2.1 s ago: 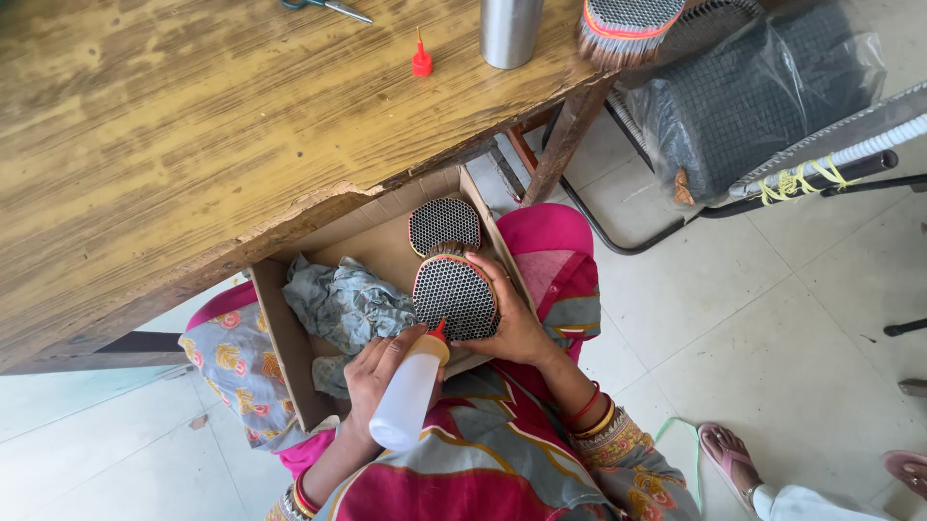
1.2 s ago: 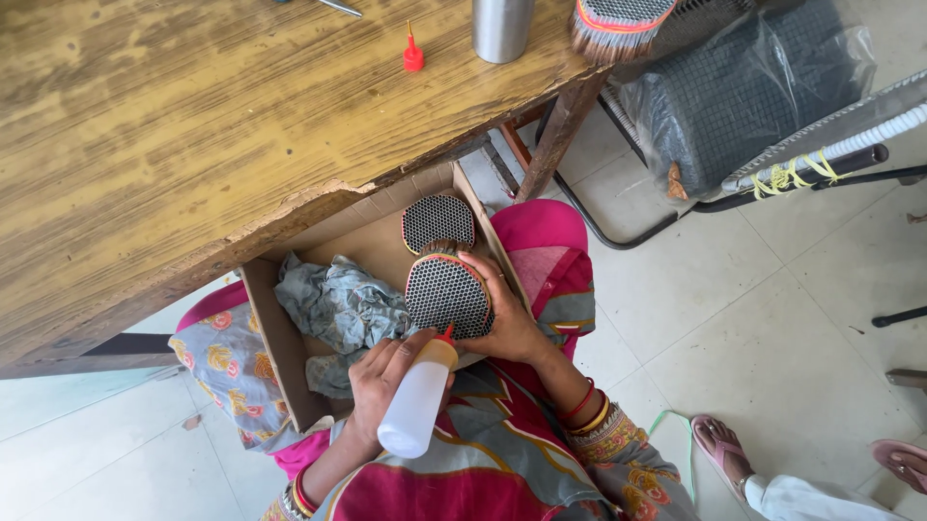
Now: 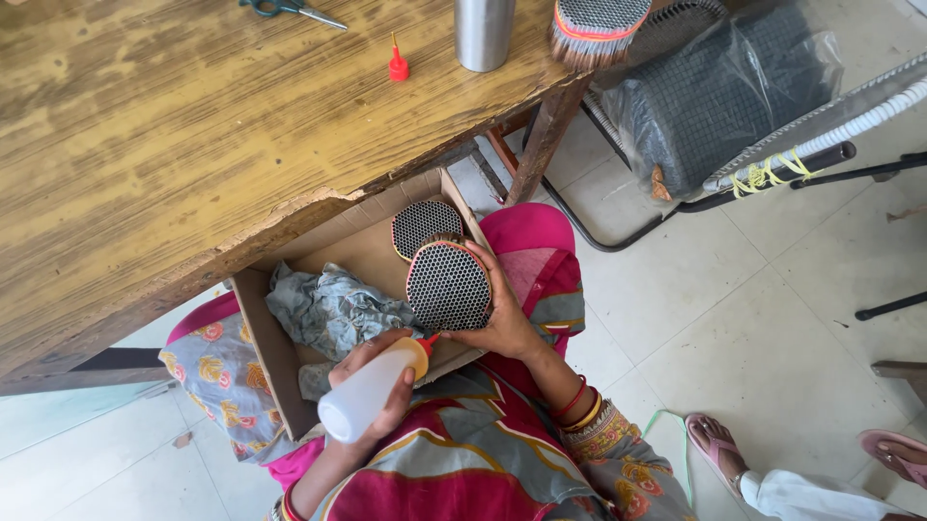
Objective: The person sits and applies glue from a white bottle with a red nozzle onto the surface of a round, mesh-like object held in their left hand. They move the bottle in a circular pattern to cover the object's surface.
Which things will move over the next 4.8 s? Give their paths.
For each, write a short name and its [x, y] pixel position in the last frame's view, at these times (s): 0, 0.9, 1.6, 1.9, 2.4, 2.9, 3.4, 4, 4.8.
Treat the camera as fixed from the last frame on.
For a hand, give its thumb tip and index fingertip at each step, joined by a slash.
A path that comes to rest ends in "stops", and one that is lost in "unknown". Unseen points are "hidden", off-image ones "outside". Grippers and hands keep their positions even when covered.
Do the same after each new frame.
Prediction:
white glue bottle with red nozzle: [374, 388] [386, 383] [428, 348] [342, 298] [348, 306] [414, 359] [435, 372] [378, 346] [402, 344]
left hand: [412, 370]/[406, 338] [427, 363]/[416, 331] [461, 326]/[445, 287] [353, 283]/[382, 259] [361, 295]/[394, 270] [446, 335]/[431, 305] [465, 343]/[451, 306] [418, 321]/[411, 298] [433, 314]/[414, 286]

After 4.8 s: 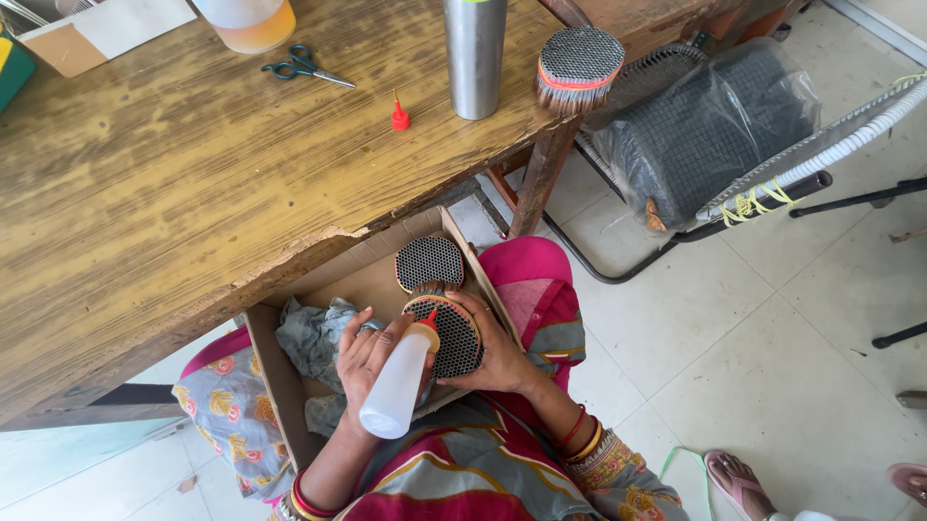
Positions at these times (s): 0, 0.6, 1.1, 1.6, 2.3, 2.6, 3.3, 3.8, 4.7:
white glue bottle with red nozzle: [400, 378] [400, 382] [400, 385] [399, 388] [396, 393] [402, 385] [398, 397] stops
left hand: [429, 348]/[410, 321] [431, 351]/[413, 326] [430, 353]/[411, 324] [431, 355]/[411, 325] [430, 361]/[411, 337] [431, 353]/[412, 325] [431, 364]/[410, 332] [428, 367]/[409, 335] [429, 367]/[411, 355]

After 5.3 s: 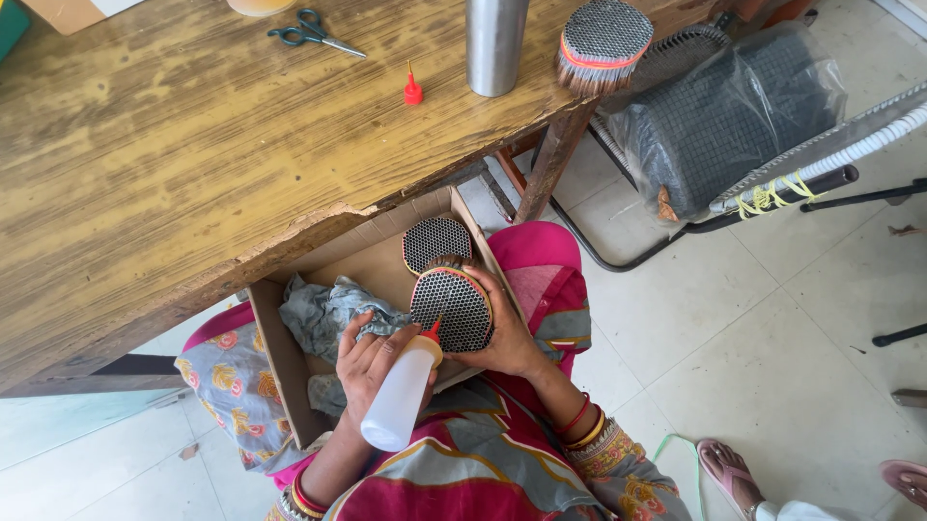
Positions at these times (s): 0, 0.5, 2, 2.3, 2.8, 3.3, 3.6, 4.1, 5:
white glue bottle with red nozzle: [403, 392] [401, 394] [395, 399] [402, 394] [401, 395] [397, 400] [392, 404] [400, 399] [393, 411]
left hand: [436, 361]/[416, 327] [433, 362]/[417, 334] [429, 372]/[412, 337] [433, 365]/[416, 343] [431, 366]/[414, 340] [428, 370]/[414, 356] [431, 378]/[410, 346] [430, 369]/[414, 358] [426, 380]/[413, 363]

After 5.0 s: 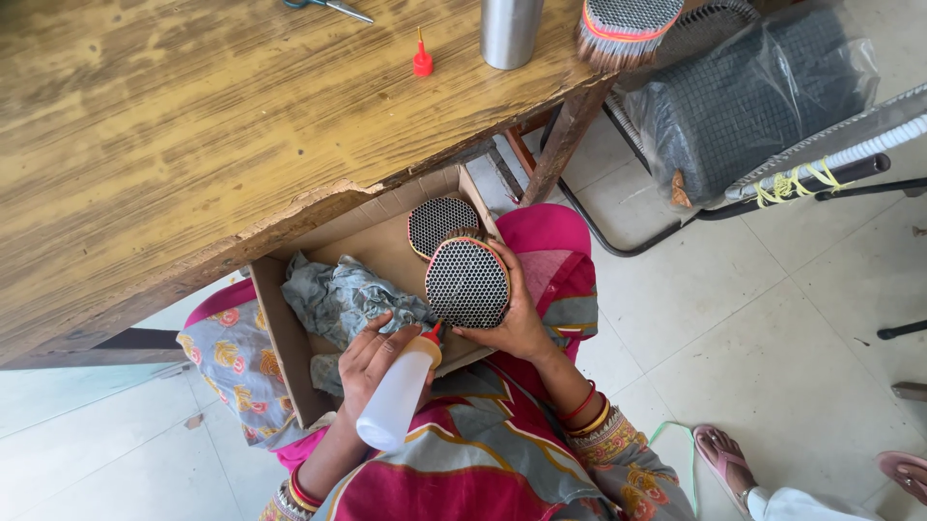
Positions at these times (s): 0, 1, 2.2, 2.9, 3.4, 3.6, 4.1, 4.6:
white glue bottle with red nozzle: [398, 392] [396, 399] [398, 370] stops
round mesh-backed brush head with orange rim: [468, 284] [468, 280] [450, 314] [451, 313] stops
left hand: [432, 362]/[420, 344] [439, 371]/[420, 346] [430, 339]/[416, 318] [435, 335]/[417, 314] [435, 337]/[422, 318] [436, 336]/[418, 315] [438, 338]/[417, 314] [436, 340]/[413, 306]
right hand: [456, 331]/[494, 241] [456, 329]/[494, 237] [449, 359]/[461, 269] [448, 359]/[462, 268] stops

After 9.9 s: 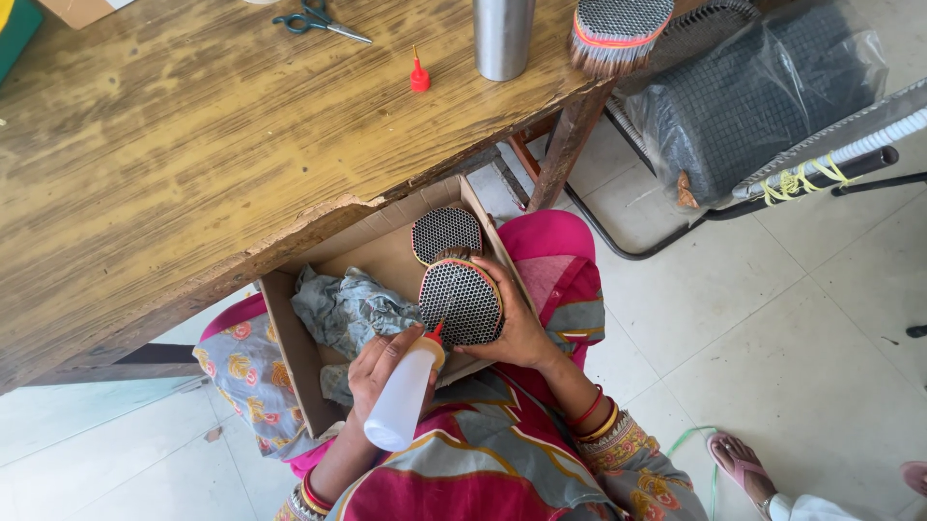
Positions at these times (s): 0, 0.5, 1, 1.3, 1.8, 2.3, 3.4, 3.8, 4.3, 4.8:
white glue bottle with red nozzle: [404, 392] [404, 393] [403, 395] [401, 391] [401, 393] [403, 397] [401, 397] [403, 403] [406, 402] [404, 414]
left hand: [438, 363]/[418, 333] [439, 364]/[421, 340] [438, 364]/[417, 335] [438, 363]/[416, 334] [436, 364]/[415, 335] [434, 367]/[417, 341] [434, 369]/[415, 343] [437, 374]/[420, 348] [440, 373]/[422, 353] [440, 386]/[423, 372]

